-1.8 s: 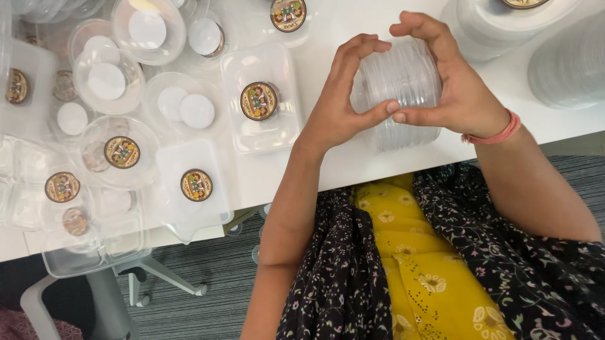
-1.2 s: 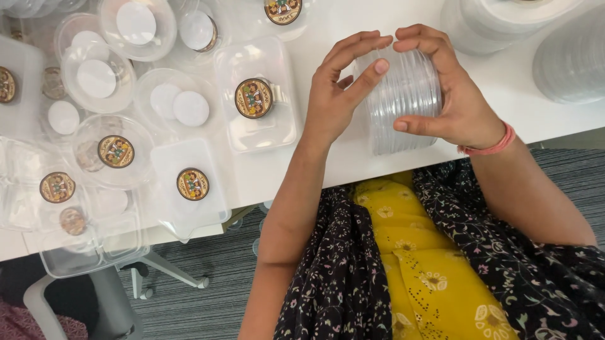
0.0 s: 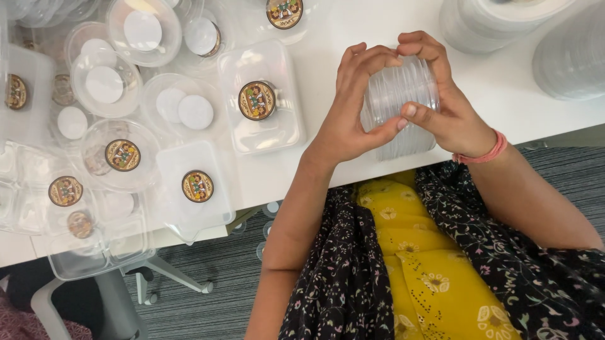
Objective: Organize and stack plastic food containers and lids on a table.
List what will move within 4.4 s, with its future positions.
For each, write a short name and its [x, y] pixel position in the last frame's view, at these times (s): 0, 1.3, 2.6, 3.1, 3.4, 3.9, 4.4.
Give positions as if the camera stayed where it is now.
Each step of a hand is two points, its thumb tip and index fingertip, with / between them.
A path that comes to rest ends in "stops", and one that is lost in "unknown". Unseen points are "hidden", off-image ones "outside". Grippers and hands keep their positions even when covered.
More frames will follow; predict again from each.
stack of round clear lids: [401, 102] [374, 70] [289, 138] [283, 133] stops
rectangular clear lid with sticker: [197, 187] [197, 187] [197, 187] [195, 197] [195, 197] [226, 179] [292, 120]
rectangular clear lid with sticker: hidden hidden hidden hidden hidden [228, 181] [290, 122]
left hand: [406, 121]/[394, 64] [372, 131]/[364, 108] [190, 194]/[143, 189] [240, 201]/[165, 184] [234, 206]/[164, 184] [285, 201]/[180, 165] [266, 167]/[257, 150]
right hand: [402, 108]/[403, 52] [408, 121]/[377, 113] [356, 82]/[351, 37] [359, 74]/[352, 28] [361, 67]/[353, 31] [303, 192]/[283, 151] [313, 124]/[313, 83]

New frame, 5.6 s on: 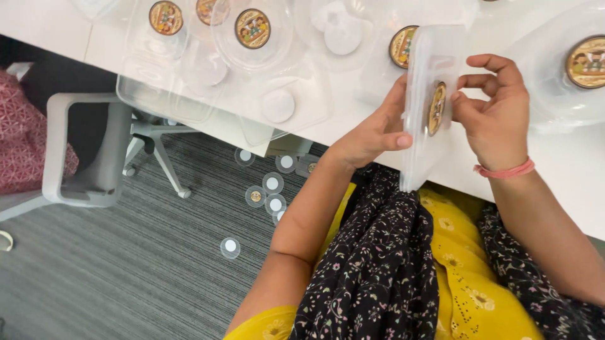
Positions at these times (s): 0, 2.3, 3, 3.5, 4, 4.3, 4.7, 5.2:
rectangular clear lid with sticker: [435, 107] [301, 53] [427, 79] [446, 78] [478, 45] [466, 61] [466, 58] [470, 50]
rectangular clear lid with sticker: [423, 107] [297, 56] [420, 80] [406, 84] [318, 55] [312, 52] [314, 53] [318, 53]
left hand: [408, 141]/[422, 67] [280, 109]/[292, 34] [423, 150]/[407, 50] [395, 147]/[394, 46] [325, 114]/[292, 25] [323, 109]/[288, 28] stops
right hand: [460, 94]/[475, 66] [549, 67]/[582, 47] [414, 179]/[452, 54] [433, 183]/[471, 54] [440, 105]/[500, 34] [440, 133]/[500, 70] [451, 128]/[459, 120] [426, 115]/[434, 104]

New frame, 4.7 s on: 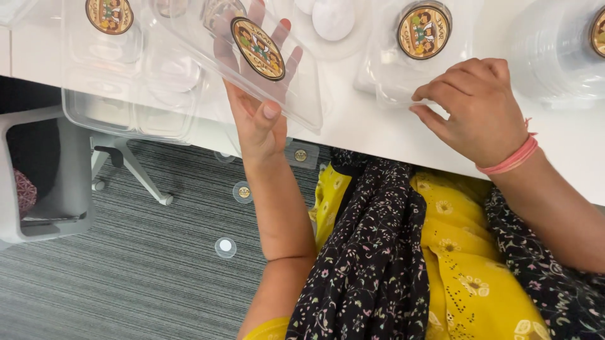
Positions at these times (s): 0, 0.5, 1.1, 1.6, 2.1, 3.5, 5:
rectangular clear lid with sticker: [423, 32] [425, 23] [417, 21] [417, 21] [417, 21] hidden hidden
rectangular clear lid with sticker: [257, 49] [264, 48] [272, 48] [340, 56] [348, 52] [409, 24] [406, 60]
stack of rectangular clear lids: [416, 33] [416, 33] [416, 33] [416, 33] [416, 33] [416, 33] [407, 63]
left hand: [278, 111]/[227, 22] [278, 112]/[229, 25] [287, 111]/[238, 16] [333, 120]/[310, 12] [299, 78]/[346, 16] [333, 58]/[319, 28] [359, 98]/[343, 67]
right hand: [417, 109]/[424, 100] [390, 98]/[397, 86] [398, 91]/[409, 69] [405, 78]/[417, 28] [390, 123]/[395, 119] [418, 107]/[416, 94] [400, 122]/[397, 73]

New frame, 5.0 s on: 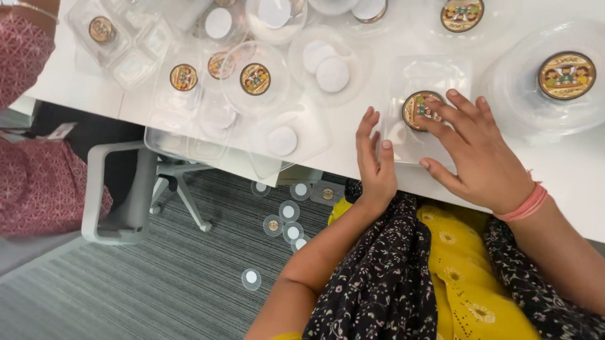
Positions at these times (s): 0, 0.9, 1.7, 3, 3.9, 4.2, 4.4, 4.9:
rectangular clear lid with sticker: [424, 110] [410, 112] [410, 112] hidden hidden hidden hidden hidden
rectangular clear lid with sticker: [282, 141] [282, 141] [289, 130] [433, 106] [436, 112] [434, 112] [431, 112] [428, 113]
stack of rectangular clear lids: [424, 112] [409, 114] [409, 114] [431, 111] [436, 115] [433, 115] stops
left hand: [386, 140]/[373, 114] [323, 147]/[317, 130] [272, 157]/[264, 150] [379, 152]/[387, 101] [398, 137]/[391, 97] [394, 139]/[389, 99] [391, 141]/[385, 100] [399, 160]/[385, 102]
right hand: [422, 162]/[418, 121] [405, 137]/[409, 101] [429, 155]/[437, 136] [460, 128]/[489, 86] [408, 126]/[429, 79] [400, 130]/[418, 83] [398, 123]/[413, 82] [397, 117]/[413, 77]

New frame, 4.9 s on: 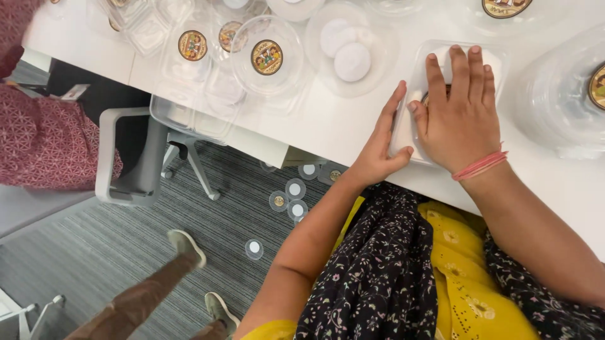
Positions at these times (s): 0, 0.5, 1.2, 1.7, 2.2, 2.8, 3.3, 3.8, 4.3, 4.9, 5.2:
round clear lid with sticker: [267, 57] [267, 57] [267, 57] [263, 56] [379, 64] [470, 97] [456, 100] [444, 101] [452, 113] [518, 121] [522, 119]
plain round clear lid: hidden hidden hidden [263, 58] [387, 68] [478, 98] [464, 100] [452, 101] [461, 112] [525, 125] [527, 122]
left hand: [408, 152]/[400, 87] [409, 154]/[407, 90] [283, 100]/[276, 82] [284, 91]/[276, 86] [384, 138]/[369, 129] [448, 168]/[444, 161] [448, 171]/[438, 160] [445, 169]/[435, 159] [446, 178]/[437, 169] [478, 198]/[467, 163] [463, 177]/[457, 161]
right hand: [412, 104]/[435, 61] [429, 107]/[433, 73] [425, 130]/[429, 94] [415, 154]/[413, 127] [431, 167]/[433, 135] [483, 169]/[478, 163] [484, 167]/[481, 156] [476, 159]/[476, 156] [470, 170]/[472, 173] [475, 182]/[480, 181] [462, 176]/[476, 182]

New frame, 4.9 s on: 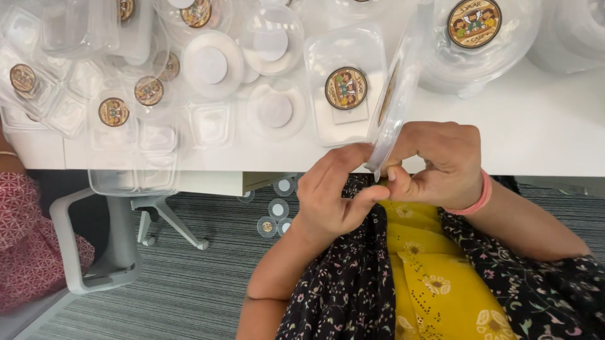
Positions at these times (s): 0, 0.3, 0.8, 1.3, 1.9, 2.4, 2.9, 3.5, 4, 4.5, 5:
round clear lid with sticker: [394, 97] [402, 92] [375, 107] [365, 113] [360, 120] [505, 32] [508, 11] [482, 37] [480, 40] [477, 43] [474, 44]
plain round clear lid: [400, 99] [405, 94] [377, 109] [368, 115] [364, 121] [267, 119] [303, 121] [301, 125] [305, 126] [300, 128] [300, 131]
left hand: [389, 179]/[367, 150] [373, 162]/[363, 149] [371, 159]/[355, 155] [363, 165]/[350, 163] [374, 183]/[355, 178] [240, 179]/[258, 170] [266, 173]/[279, 169] [261, 172]/[272, 169] [264, 171]/[275, 172] stops
right hand: [380, 165]/[387, 160] [372, 162]/[387, 161] [372, 169]/[383, 168] [370, 173]/[376, 174] [371, 190]/[370, 188] [544, 143]/[508, 142] [541, 75]/[512, 87] [518, 100]/[501, 117] [478, 100]/[479, 78] [505, 98]/[499, 91] [504, 95]/[499, 84]

